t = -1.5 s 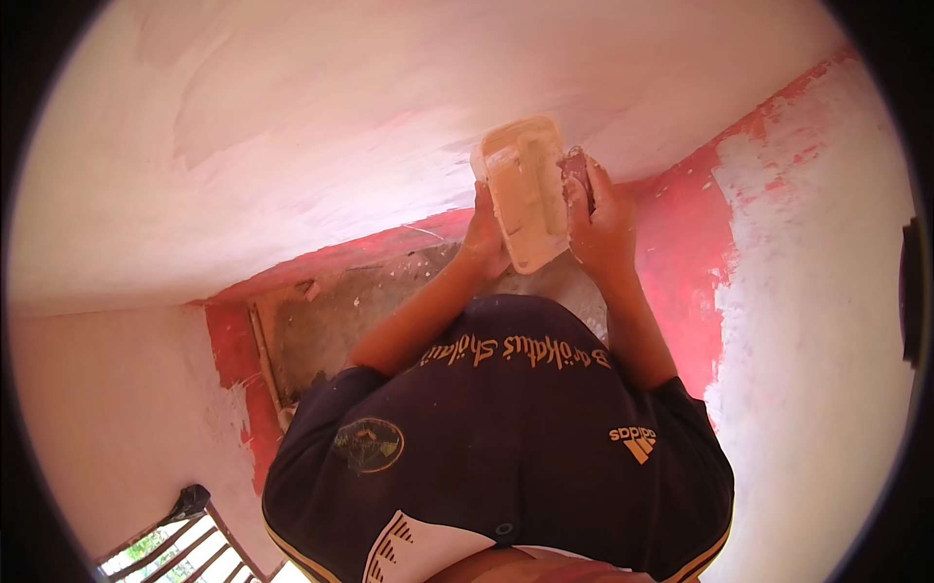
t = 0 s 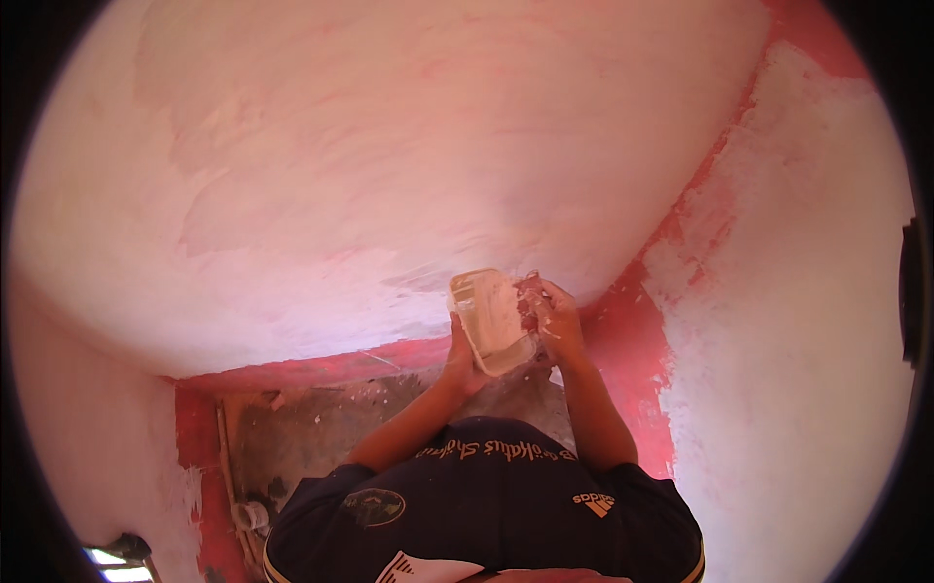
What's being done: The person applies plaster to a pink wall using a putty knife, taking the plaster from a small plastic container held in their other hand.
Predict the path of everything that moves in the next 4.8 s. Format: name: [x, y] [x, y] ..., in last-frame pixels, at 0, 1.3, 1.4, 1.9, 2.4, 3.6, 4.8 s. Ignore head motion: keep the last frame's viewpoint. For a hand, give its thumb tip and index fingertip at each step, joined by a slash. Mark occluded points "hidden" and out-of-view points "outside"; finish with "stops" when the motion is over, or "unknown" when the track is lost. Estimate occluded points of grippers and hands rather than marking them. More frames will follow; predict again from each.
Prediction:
clear plastic tub of plaster: [490, 321] [448, 318] [429, 325] [440, 329] [455, 341] [472, 341] [487, 335]
red-handled putty knife: [522, 305] [701, 177] [721, 140] outside [725, 57] [683, 30] [687, 64]
left hand: [453, 309]/[504, 304] [438, 319]/[445, 302] [451, 340]/[433, 314] [460, 345]/[436, 316] [425, 346]/[443, 331] [484, 350]/[464, 327] [472, 336]/[477, 320]
right hand: [528, 292]/[519, 286] [716, 179]/[712, 173] [736, 138]/[732, 135] [626, 13]/outside [699, 50]/[704, 53] [663, 38]/[673, 26] [679, 73]/[693, 58]

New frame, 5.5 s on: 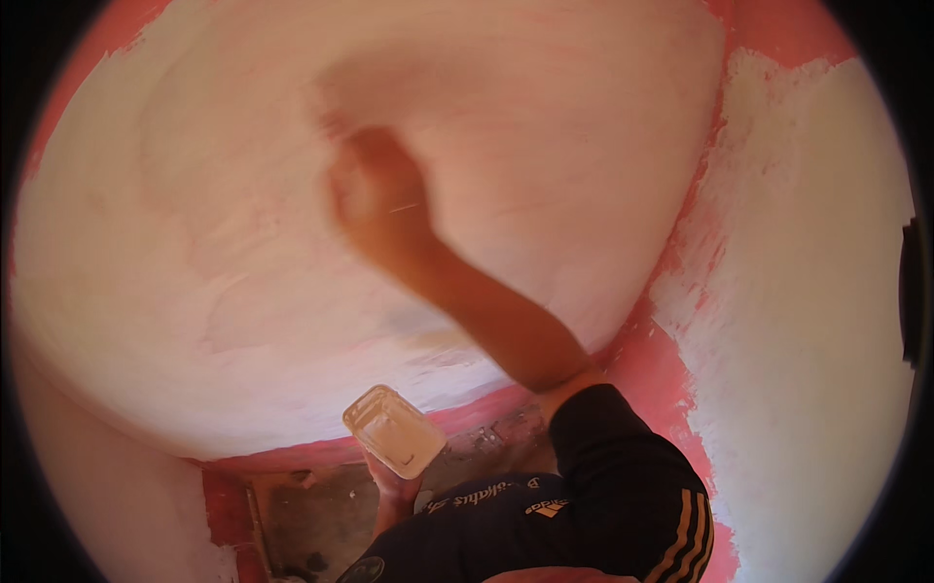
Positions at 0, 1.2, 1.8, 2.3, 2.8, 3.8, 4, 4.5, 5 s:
red-handled putty knife: [334, 122] [599, 171] [702, 228] [310, 226] [699, 205] [701, 184] [681, 147] [296, 155] [644, 67]
right hand: [357, 159]/[359, 133] [589, 178]/[602, 172] [707, 221]/[702, 230] [327, 257]/[317, 227] [706, 200]/[704, 205] [699, 176]/[697, 179] [676, 139]/[673, 144] [311, 189]/[296, 166] [632, 59]/[639, 58]

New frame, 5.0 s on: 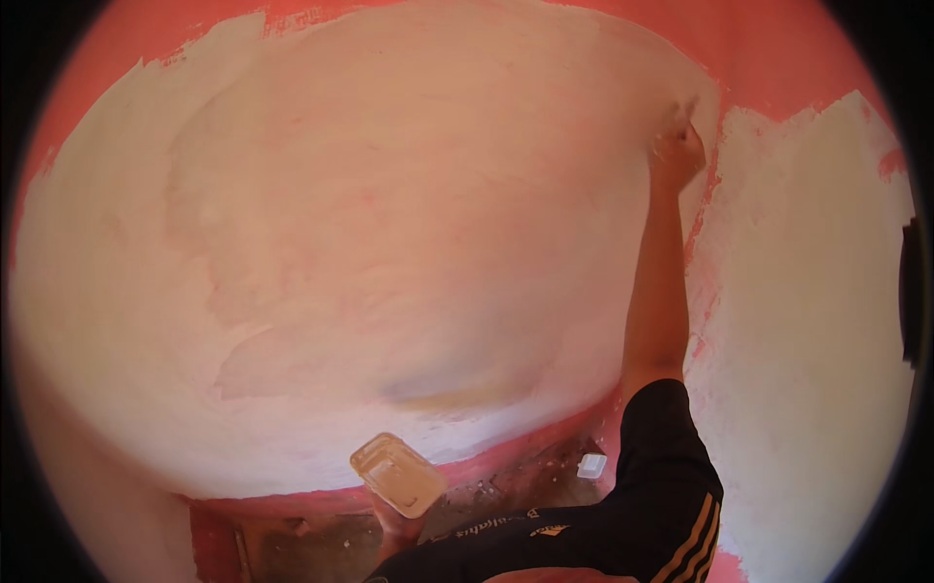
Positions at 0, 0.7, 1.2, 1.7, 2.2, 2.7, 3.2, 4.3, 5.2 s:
red-handled putty knife: [679, 121] [653, 97] [562, 147] [532, 163] [669, 167] [328, 198] [527, 82] [710, 177] [451, 166]
left hand: [373, 480]/[398, 462] [403, 476]/[392, 461] [367, 483]/[390, 466] [366, 480]/[388, 461] [364, 478]/[389, 459] [368, 475]/[388, 455] [361, 475]/[379, 455] [364, 472]/[388, 458] [353, 471]/[375, 453]
right hand: [672, 114]/[673, 114] [641, 101]/[645, 91] [561, 173]/[564, 168] [517, 175]/[536, 139] [664, 172]/[657, 178] [376, 235]/[356, 206] [518, 111]/[524, 78] [709, 181]/[711, 167] [439, 198]/[448, 184]

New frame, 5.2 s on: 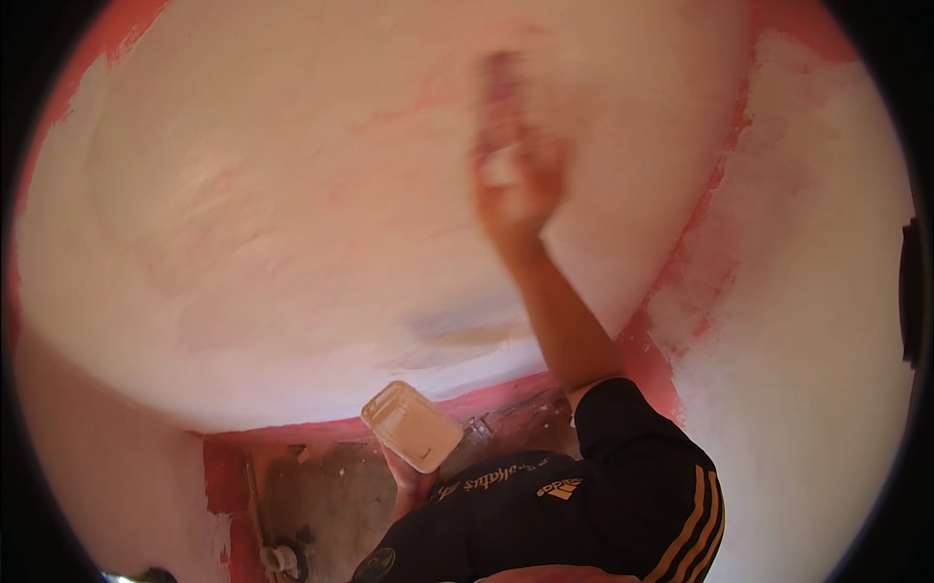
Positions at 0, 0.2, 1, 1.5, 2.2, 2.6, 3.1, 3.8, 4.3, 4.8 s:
clear plastic tub of plaster: [413, 426] [419, 425] [408, 436] [405, 435] [398, 436] [411, 438] [400, 433] [384, 435] stops
red-handled putty knife: [501, 102] [441, 143] [652, 246] [425, 267] [380, 298] [542, 385] [605, 377] [582, 317] [562, 335] [460, 372]
left hand: [379, 430]/[401, 410] [386, 428]/[410, 405] [377, 436]/[402, 417] [383, 438]/[404, 421] [374, 435]/[398, 422] [390, 438]/[408, 425] [377, 431]/[399, 422] [359, 430]/[381, 422] stops
right hand: [484, 137]/[498, 121] [443, 221]/[453, 210] [631, 267]/[637, 259] [444, 299]/[443, 310] [408, 321]/[406, 320] [542, 401]/[552, 383] [598, 389]/[604, 376] [571, 336]/[582, 320] [566, 354]/[571, 336] [466, 395]/[471, 375]

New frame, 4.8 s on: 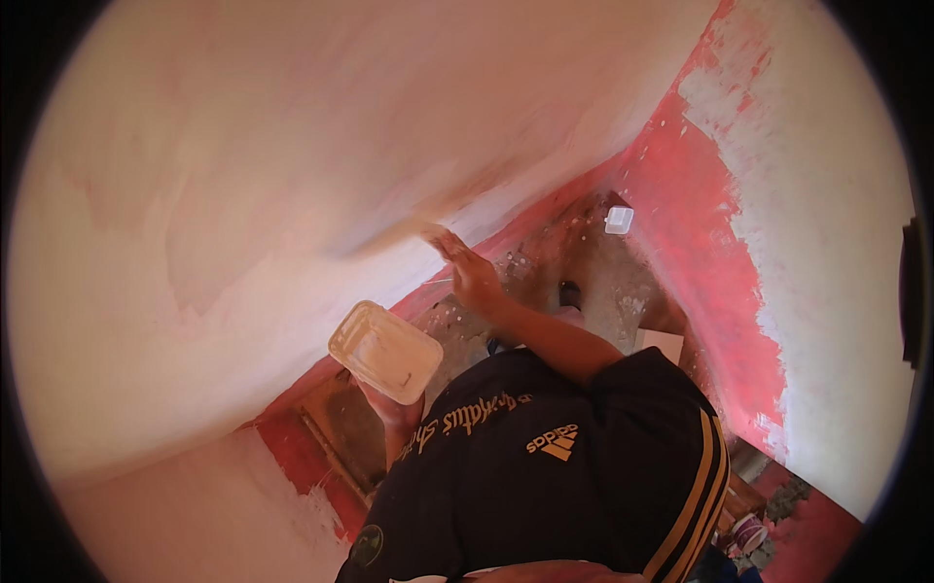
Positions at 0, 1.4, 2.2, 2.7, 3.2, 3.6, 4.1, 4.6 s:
clear plastic tub of plaster: [385, 351] [383, 353] [381, 349] [378, 347] [380, 341] [384, 348] [383, 340] [382, 331]
red-handled putty knife: [433, 236] [582, 162] [582, 149] [476, 211] [424, 241] [556, 119] [549, 174] [455, 236]
right hand: [454, 258]/[447, 233] [565, 179]/[569, 170] [555, 169]/[564, 156] [479, 230]/[482, 213] [441, 256]/[435, 236] [543, 143]/[551, 132] [523, 179]/[533, 163] [466, 252]/[467, 238]

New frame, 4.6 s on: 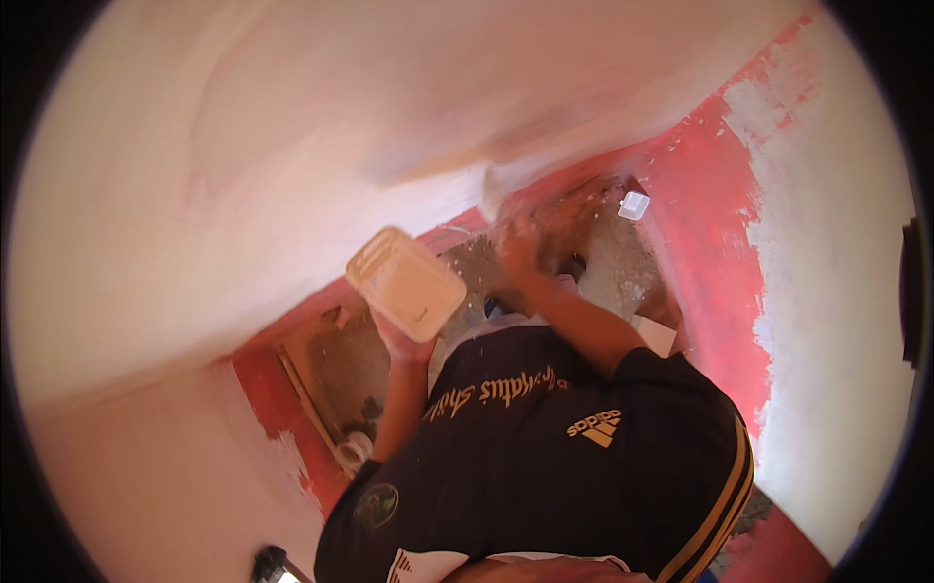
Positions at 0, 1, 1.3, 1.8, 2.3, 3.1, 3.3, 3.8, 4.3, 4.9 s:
clear plastic tub of plaster: [406, 283] [503, 234] [508, 236] [523, 237] [526, 212] [479, 248] [457, 253] [423, 253] [384, 281] [382, 311]
red-handled putty knife: [495, 197] [547, 207] [556, 212] [566, 205] [565, 209] [510, 234] [519, 206] [629, 131] [489, 161] [453, 193]
left hand: [371, 296]/[392, 265] [440, 256]/[494, 203] [451, 264]/[495, 210] [470, 255]/[515, 205] [484, 230]/[515, 193] [443, 245]/[466, 226] [421, 241]/[459, 224] [383, 256]/[413, 233] [347, 291]/[373, 264] [348, 321]/[370, 295]
right hand: [504, 215]/[507, 202] [561, 213]/[549, 163] [571, 216]/[556, 164] [582, 204]/[565, 156] [579, 221]/[561, 178] [527, 231]/[521, 203] [546, 226]/[539, 198] [630, 137]/[631, 131] [495, 179]/[506, 158] [469, 199]/[475, 179]

